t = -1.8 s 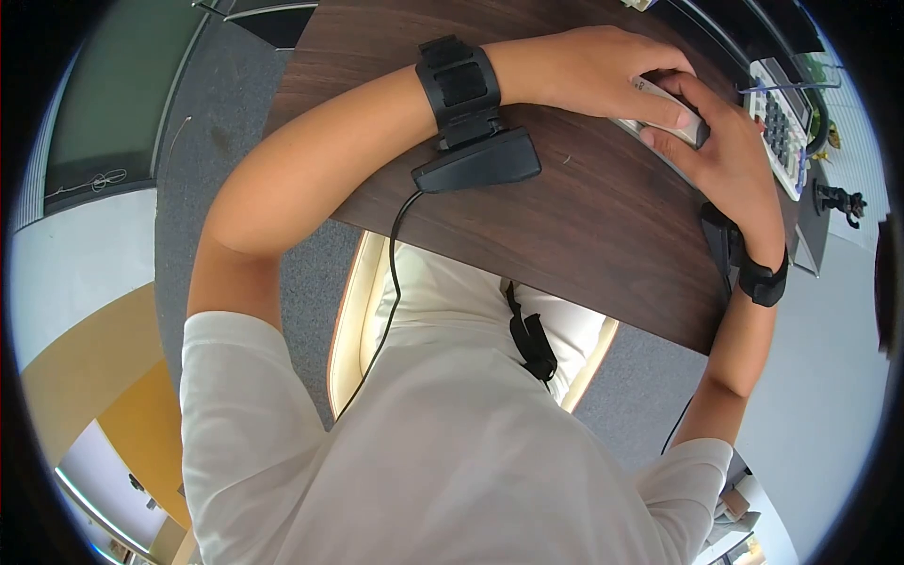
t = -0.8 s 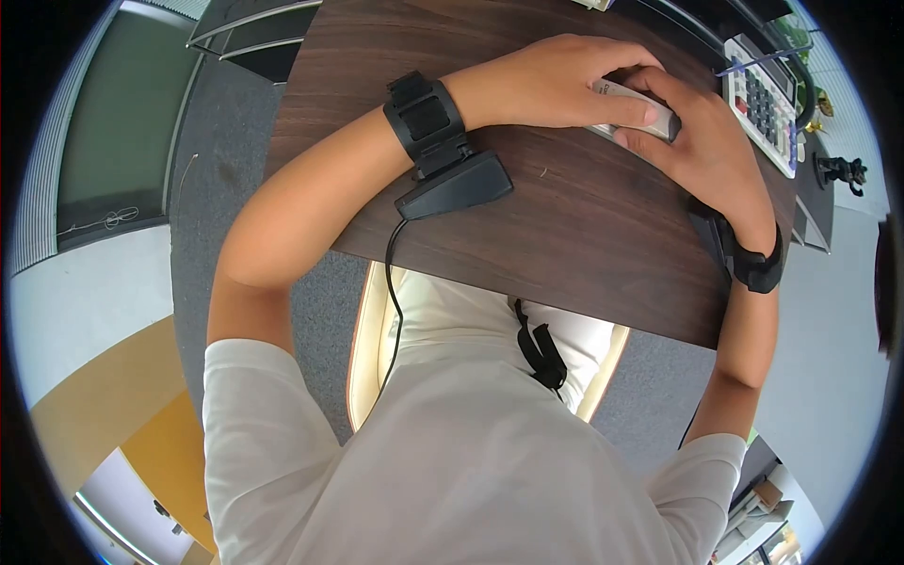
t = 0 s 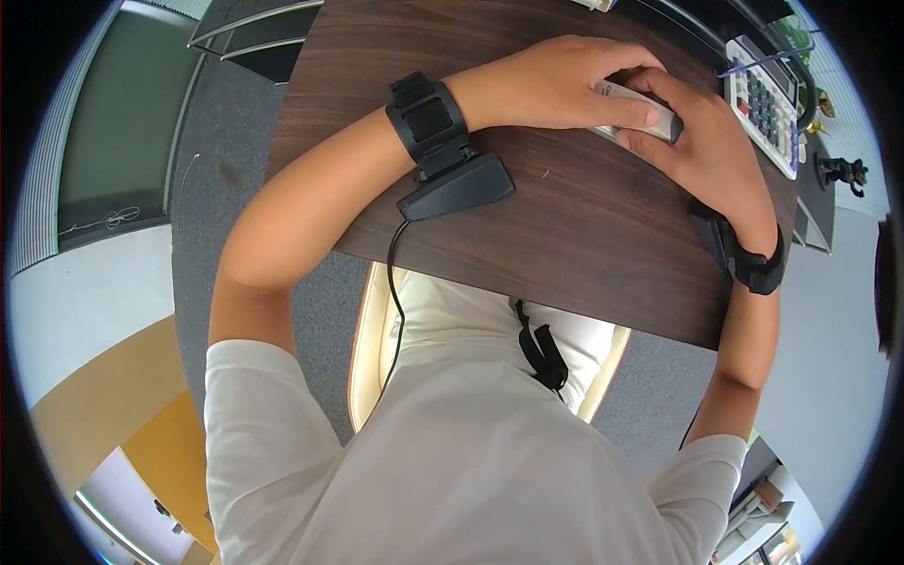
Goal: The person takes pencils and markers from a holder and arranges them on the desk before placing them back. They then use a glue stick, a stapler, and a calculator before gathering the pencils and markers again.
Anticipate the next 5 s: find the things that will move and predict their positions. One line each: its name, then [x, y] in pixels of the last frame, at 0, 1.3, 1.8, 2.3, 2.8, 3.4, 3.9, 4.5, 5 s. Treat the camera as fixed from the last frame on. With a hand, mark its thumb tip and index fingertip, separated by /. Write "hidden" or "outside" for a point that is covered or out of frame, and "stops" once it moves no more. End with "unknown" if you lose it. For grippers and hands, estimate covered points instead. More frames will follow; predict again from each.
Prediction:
left hand: [659, 127]/[658, 81] [659, 131]/[654, 80] [656, 121]/[654, 87] [653, 119]/[652, 83] [655, 122]/[646, 92] [654, 122]/[648, 89] [652, 117]/[643, 89] stops

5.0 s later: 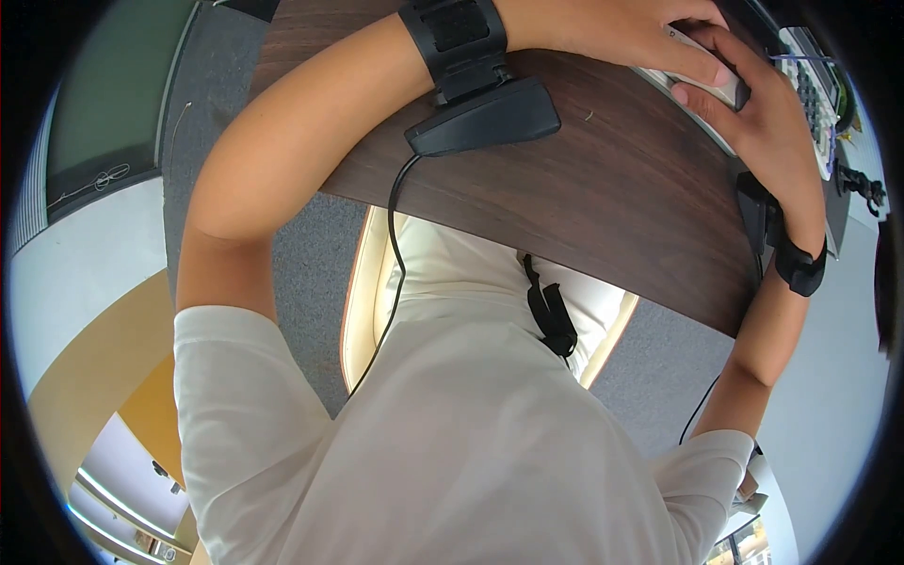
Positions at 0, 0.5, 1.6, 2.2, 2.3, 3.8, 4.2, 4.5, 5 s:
left hand: [725, 86]/[705, 51] [722, 85]/[706, 48] [723, 80]/[698, 50] [728, 77]/[703, 47] [726, 80]/[703, 50] [763, 102]/[735, 61] [727, 85]/[693, 49] [773, 93]/[722, 50] [721, 77]/[694, 44]

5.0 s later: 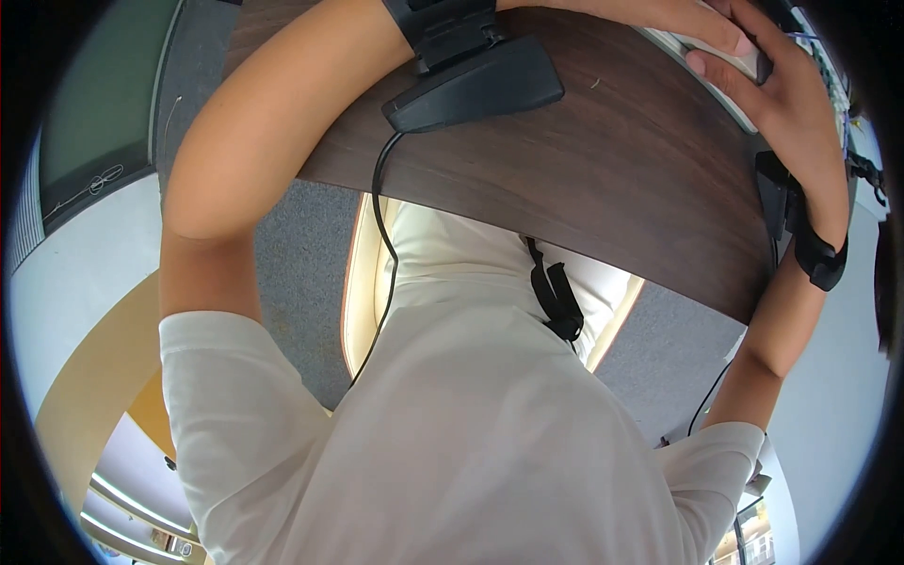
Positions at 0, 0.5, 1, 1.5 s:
left hand: [743, 56]/[710, 18] [752, 57]/[733, 26] [748, 49]/[734, 22] [744, 49]/[731, 17]

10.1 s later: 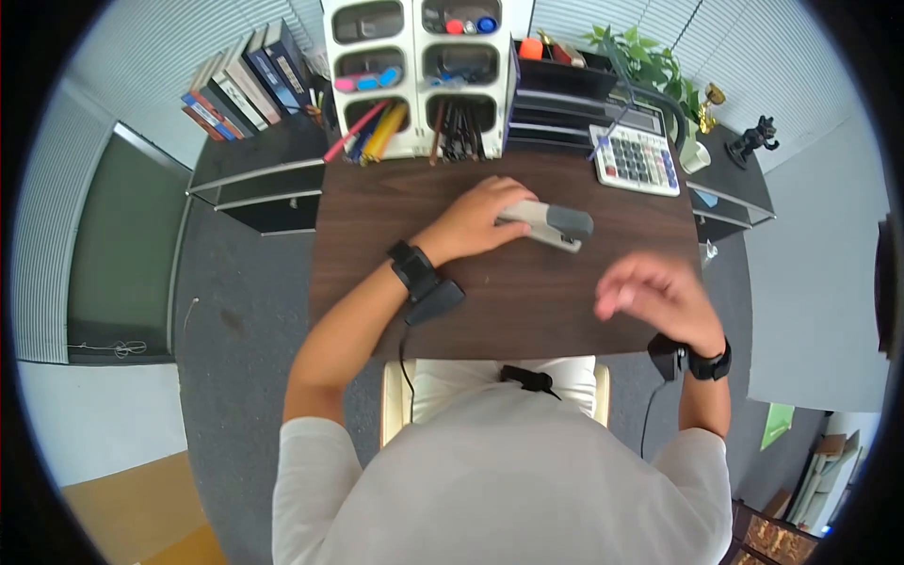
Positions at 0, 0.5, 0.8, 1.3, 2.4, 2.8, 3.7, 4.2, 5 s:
grey and white stapler: [545, 222] [544, 223] [544, 219] hidden [542, 217] [544, 220] [543, 218] [544, 207] [514, 246]

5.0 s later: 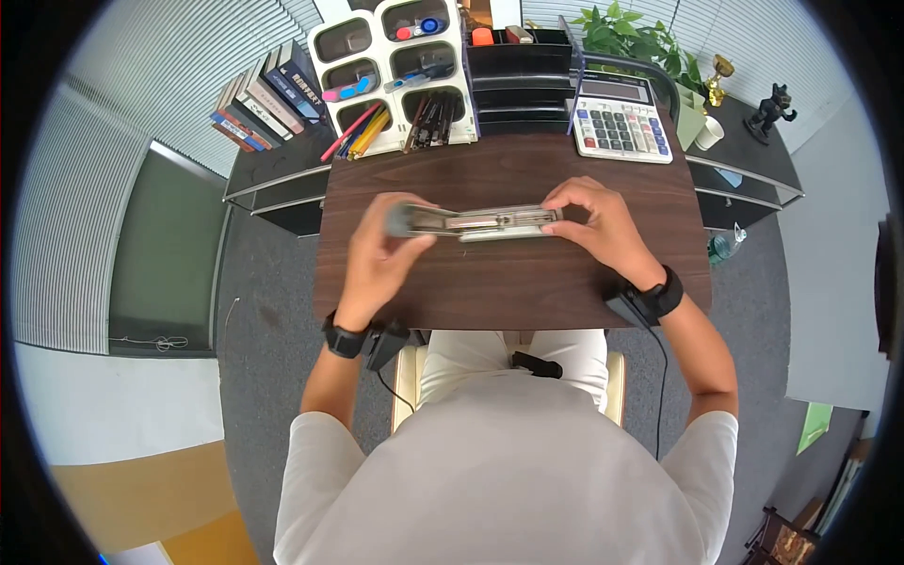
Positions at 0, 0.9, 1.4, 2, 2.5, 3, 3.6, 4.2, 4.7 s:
grey and white stapler: [487, 222] [528, 153] [531, 139] stops
orange-capped glue stick: [482, 38] [482, 38] [482, 38] [485, 26] [488, 16] outside [483, 39] stops
white desktop calculator: [620, 121] [620, 121] [620, 121] [620, 121] [620, 121] [620, 121] [620, 121] [626, 124] [583, 226]
left hand: [425, 231]/[416, 197] [521, 202]/[520, 159] [531, 218]/[522, 169] [512, 207]/[515, 170] [511, 211]/[515, 173] [511, 212]/[514, 173] [510, 213]/[514, 173] [508, 210]/[512, 173] [496, 231]/[507, 157]
right hand: [548, 228]/[547, 208] [552, 161]/[548, 139] [565, 137]/[575, 118] [475, 40]/[481, 31] outside outside outside [659, 90]/[657, 93] [652, 166]/[639, 162]

